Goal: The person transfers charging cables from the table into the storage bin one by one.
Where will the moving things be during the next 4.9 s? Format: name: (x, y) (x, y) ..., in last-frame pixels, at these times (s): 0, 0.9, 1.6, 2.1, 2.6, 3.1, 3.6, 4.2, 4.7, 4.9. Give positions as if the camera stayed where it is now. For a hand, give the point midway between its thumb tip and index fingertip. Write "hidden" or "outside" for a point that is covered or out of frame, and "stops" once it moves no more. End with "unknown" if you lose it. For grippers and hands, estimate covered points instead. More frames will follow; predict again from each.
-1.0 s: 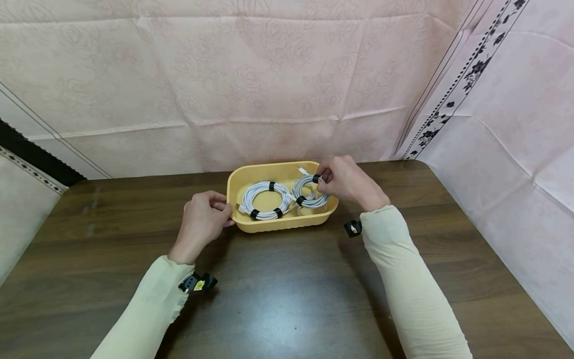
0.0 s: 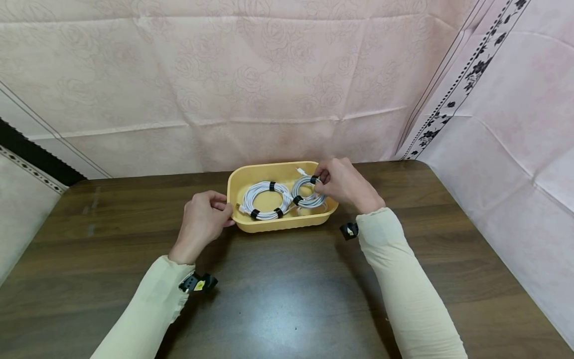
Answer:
small coiled white charging cable: (309, 191) (306, 192) (302, 192) (300, 192) (297, 192) (294, 192) (292, 191) (289, 190) stops
right hand: (314, 183) (310, 183) (308, 184) (305, 184) (303, 184) (301, 183) (300, 183) (297, 183) stops

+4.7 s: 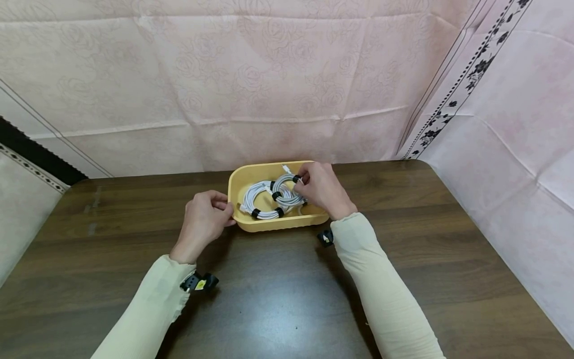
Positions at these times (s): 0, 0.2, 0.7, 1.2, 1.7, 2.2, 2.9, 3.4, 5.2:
small coiled white charging cable: (289, 189) (287, 190) (287, 190) (285, 190) (283, 191) (279, 191) (276, 191) (275, 192) (270, 196)
right hand: (297, 183) (296, 183) (295, 183) (293, 183) (292, 185) (289, 184) (285, 186) (283, 187) (281, 191)

